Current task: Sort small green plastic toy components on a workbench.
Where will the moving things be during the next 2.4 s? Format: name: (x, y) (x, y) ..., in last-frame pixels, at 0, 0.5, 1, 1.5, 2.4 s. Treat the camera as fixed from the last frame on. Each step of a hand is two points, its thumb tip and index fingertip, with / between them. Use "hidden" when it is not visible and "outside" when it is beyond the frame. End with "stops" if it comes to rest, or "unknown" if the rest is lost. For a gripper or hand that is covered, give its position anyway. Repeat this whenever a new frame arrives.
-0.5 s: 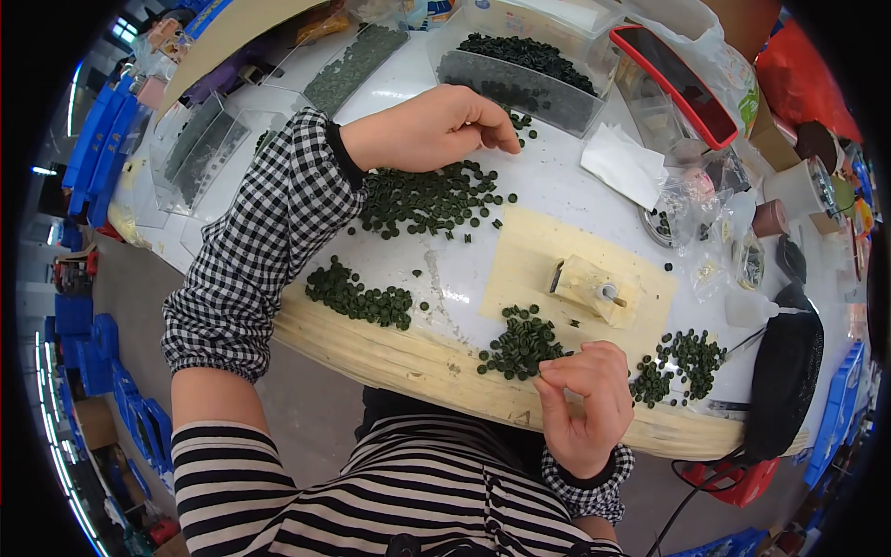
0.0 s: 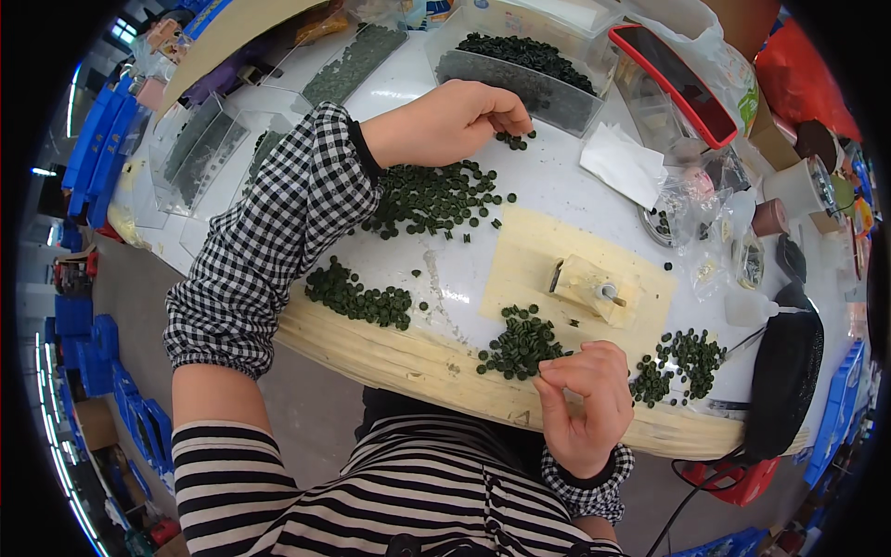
small bunch of green plastic discs: (514, 139) (513, 150) (512, 155) (509, 159) (509, 172)
left hand: (485, 123)/(523, 127) (482, 130)/(527, 134) (481, 135)/(526, 139) (486, 138)/(531, 145) (500, 109)/(533, 110)

